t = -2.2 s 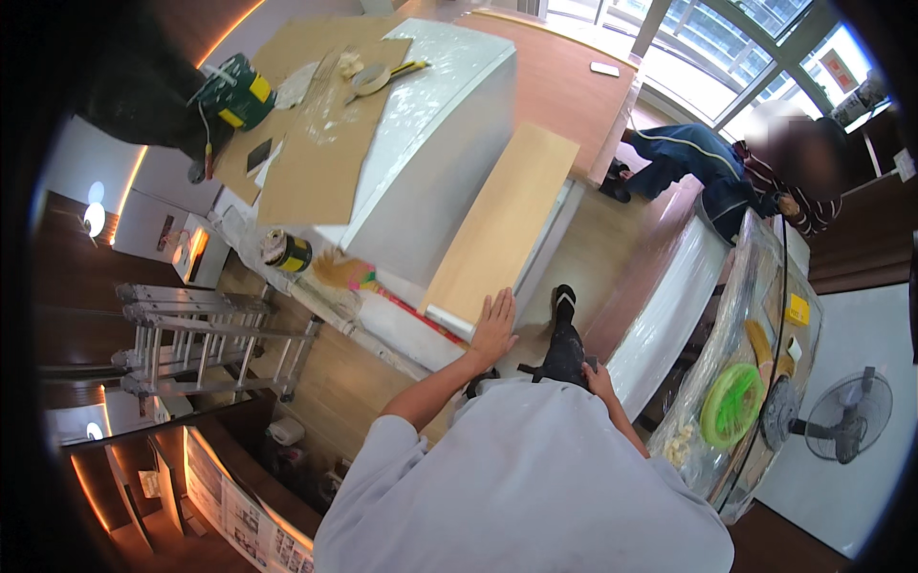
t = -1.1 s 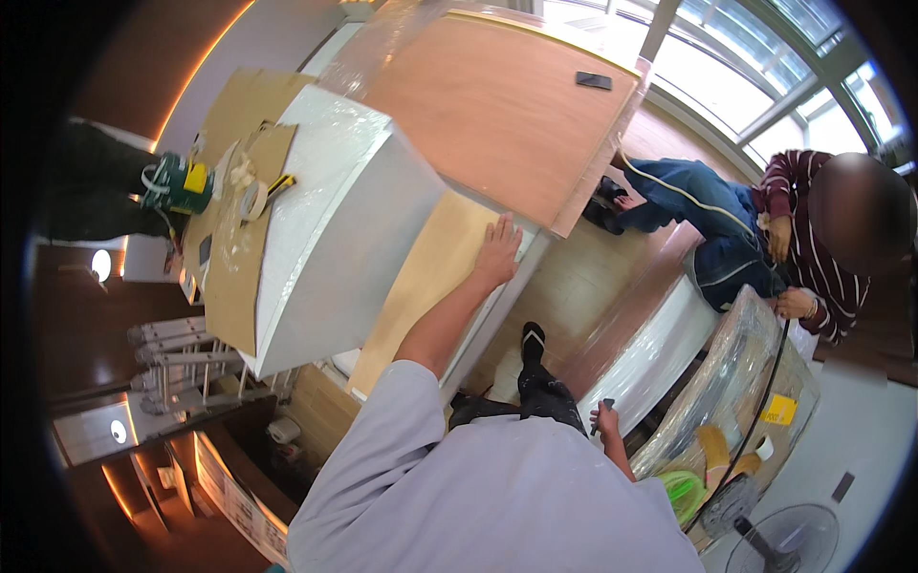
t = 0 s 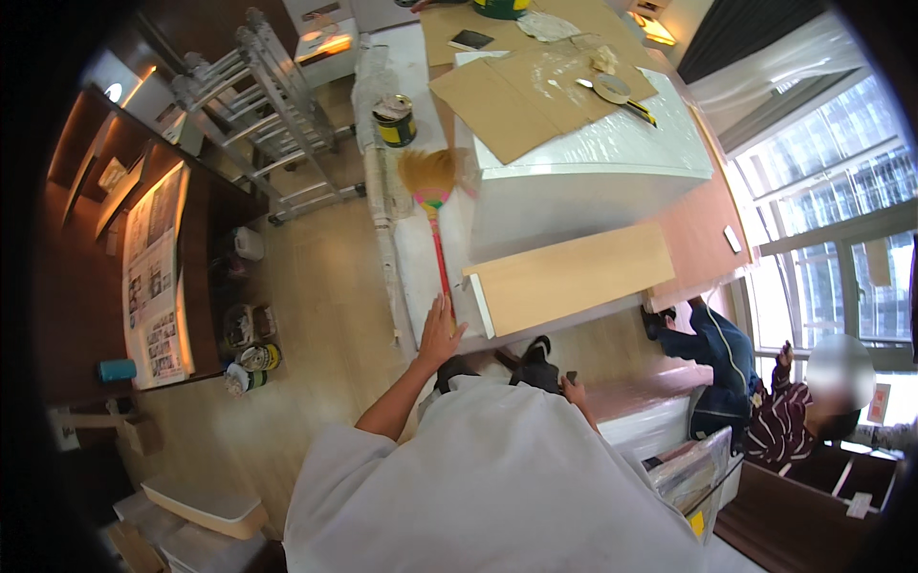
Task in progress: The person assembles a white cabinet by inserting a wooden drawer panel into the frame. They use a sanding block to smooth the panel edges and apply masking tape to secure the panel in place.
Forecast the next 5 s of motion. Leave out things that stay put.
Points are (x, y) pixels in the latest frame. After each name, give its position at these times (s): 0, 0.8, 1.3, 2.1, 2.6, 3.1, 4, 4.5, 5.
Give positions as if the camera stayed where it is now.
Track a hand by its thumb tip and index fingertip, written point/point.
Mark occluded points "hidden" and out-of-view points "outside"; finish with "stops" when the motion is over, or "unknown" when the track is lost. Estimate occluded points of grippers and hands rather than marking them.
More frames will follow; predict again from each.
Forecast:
white drawer with light wooden panel: (574, 278) (573, 276) (571, 273) (584, 300) (581, 318) (579, 301) (565, 279) stops
gray sandpaper piece: (571, 378) (662, 257) (652, 260) (663, 287) (666, 298) (664, 278) (668, 256) (668, 272) (657, 274)
left hand: (465, 326)/(445, 297) (515, 273)/(500, 256) (515, 282)/(496, 259) (531, 312)/(515, 288) (539, 326)/(524, 304) (534, 301)/(516, 281) (466, 297)/(436, 296) (481, 288)/(465, 293) (452, 279)/(426, 281)
right hand: (559, 376)/(563, 382) (653, 260)/(663, 256) (645, 263)/(659, 257) (655, 290)/(667, 283) (658, 302)/(673, 292) (655, 280)/(666, 275) (658, 256)/(658, 260) (659, 269)/(666, 272) (648, 275)/(664, 276)

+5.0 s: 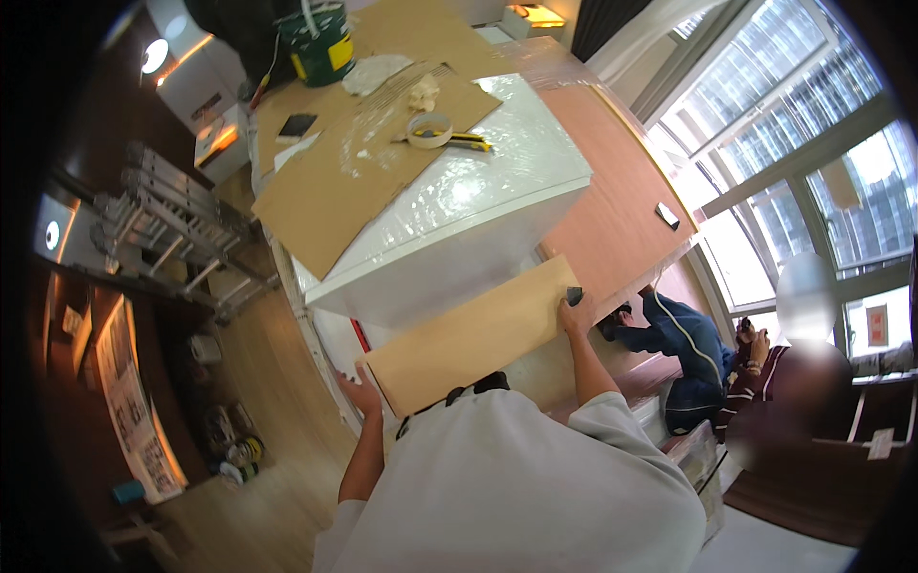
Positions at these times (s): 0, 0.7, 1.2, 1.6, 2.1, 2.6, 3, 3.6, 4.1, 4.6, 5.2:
gray sandpaper piece: (574, 295) (570, 296) (572, 288) (556, 279) (517, 303) (536, 286) (535, 260) (526, 278) (528, 275) (516, 284) (308, 443)
left hand: (357, 365)/(339, 371) (365, 350)/(360, 362) (377, 361)/(364, 358) (380, 363)/(355, 363) (383, 366)/(361, 364) (372, 365)/(354, 359) (347, 401)/(344, 401) (361, 441)/(366, 446) (364, 428)/(363, 435) (368, 447)/(371, 450) (344, 477)/(356, 470)
right hand: (563, 301)/(582, 295) (559, 299)/(576, 293) (560, 290)/(578, 284) (544, 283)/(567, 269) (514, 306)/(526, 287) (535, 299)/(541, 279) (532, 278)/(528, 262) (523, 290)/(514, 269) (530, 283)/(527, 264) (510, 301)/(505, 277) (323, 442)/(311, 440)

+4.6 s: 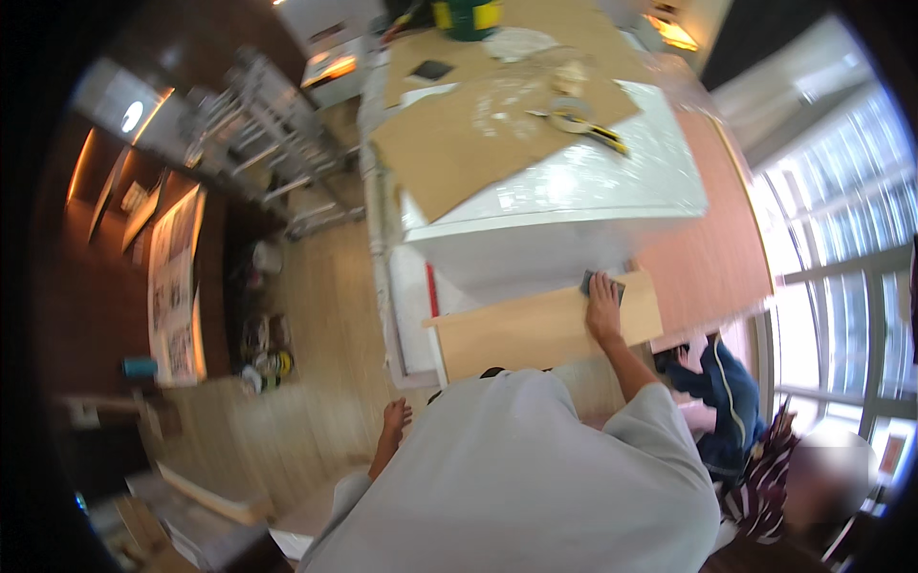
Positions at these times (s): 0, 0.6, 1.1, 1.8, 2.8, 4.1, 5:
gray sandpaper piece: (602, 288) (351, 374) (377, 369) (380, 363) (454, 164) (493, 147) (493, 147)
masking tape roll: (571, 115) (571, 115) (571, 115) (571, 115) (571, 115) (544, 152) (476, 333)
left hand: (403, 396)/(404, 401) (369, 418)/(383, 415) (374, 381)/(379, 386) (379, 371)/(382, 373) (445, 180)/(443, 179) (513, 152)/(524, 152) (460, 332)/(466, 328)
right hand: (591, 302)/(593, 277) (365, 379)/(353, 373) (432, 351)/(428, 321) (603, 304)/(616, 273) (636, 286)/(649, 286) (638, 284)/(646, 288) (491, 323)/(484, 325)

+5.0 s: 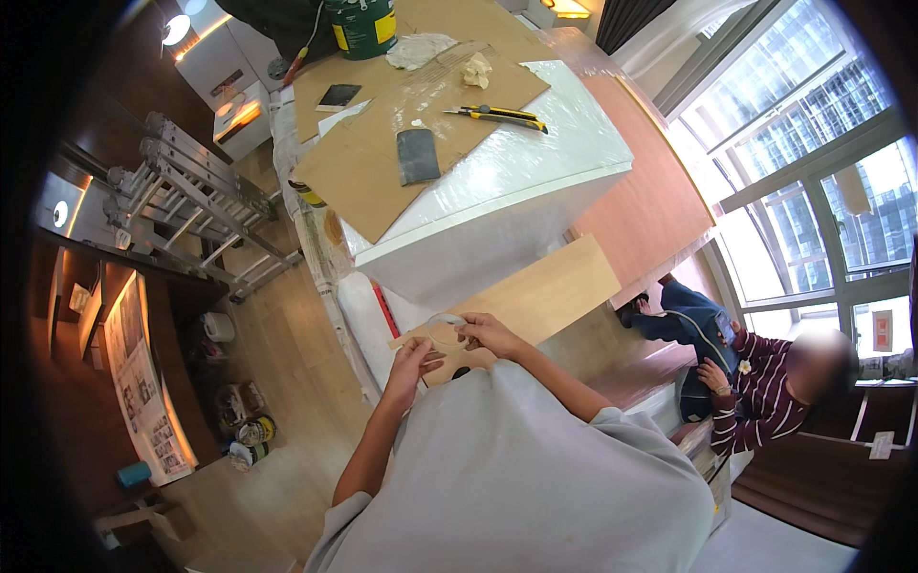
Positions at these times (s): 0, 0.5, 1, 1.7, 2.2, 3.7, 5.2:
masking tape roll: (445, 340) (444, 346) (362, 382) (383, 361) (397, 358) (455, 317) (462, 334)
left hand: (430, 343)/(433, 338) (442, 368)/(434, 361) (369, 396)/(363, 396) (383, 375)/(378, 372) (396, 372)/(390, 369) (451, 333)/(449, 332) (468, 342)/(466, 324)
right hand: (456, 325)/(450, 330) (456, 321)/(455, 325) (452, 363)/(440, 320) (506, 308)/(509, 275) (567, 256)/(587, 234) (472, 308)/(469, 301) (483, 328)/(484, 324)

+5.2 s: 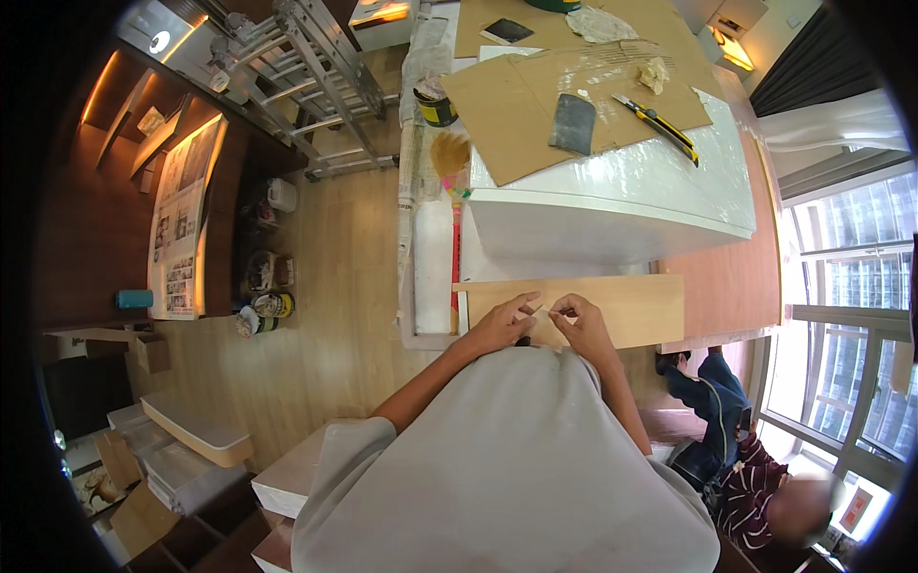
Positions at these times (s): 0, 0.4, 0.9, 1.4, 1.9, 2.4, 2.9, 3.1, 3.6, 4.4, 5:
masking tape roll: (532, 309) (525, 315) (531, 316) (526, 312) (524, 316) (513, 311) (514, 306) (510, 305) (491, 314) (505, 304) (517, 295)
left hand: (534, 320)/(538, 302) (533, 313)/(541, 297) (540, 310)/(538, 308) (534, 311)/(531, 310) (533, 314)/(530, 315) (523, 299)/(522, 304) (523, 311)/(523, 303) (519, 309)/(520, 301) (499, 314)/(499, 308) (514, 301)/(513, 292) (526, 305)/(526, 289)
right hand: (555, 314)/(558, 311) (552, 314)/(553, 310) (558, 309)/(560, 306) (545, 311)/(547, 307) (544, 313)/(548, 308) (564, 294)/(565, 289) (619, 231)/(624, 223) (627, 179)/(625, 171) (617, 133)/(619, 129) (577, 245)/(579, 241) (527, 296)/(535, 295)

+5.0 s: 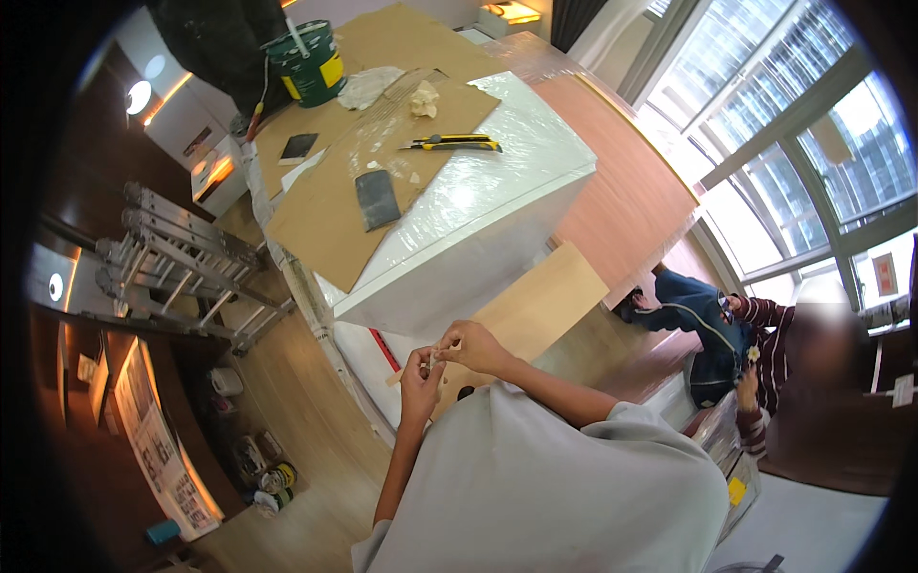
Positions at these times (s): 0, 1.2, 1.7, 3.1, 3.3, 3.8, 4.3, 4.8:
masking tape roll: (432, 361) (428, 395) (404, 428) (402, 394) (401, 394) (401, 392) stops
left hand: (444, 364)/(436, 351) (438, 388)/(430, 371) (410, 422)/(403, 409) (407, 383)/(398, 377) stops
right hand: (440, 356)/(446, 351) (542, 275)/(546, 280) (575, 259)/(580, 262) (568, 249)/(571, 256) (569, 248)/(572, 255) (568, 248)/(572, 254) (569, 247)/(577, 254) (563, 256)/(571, 252)

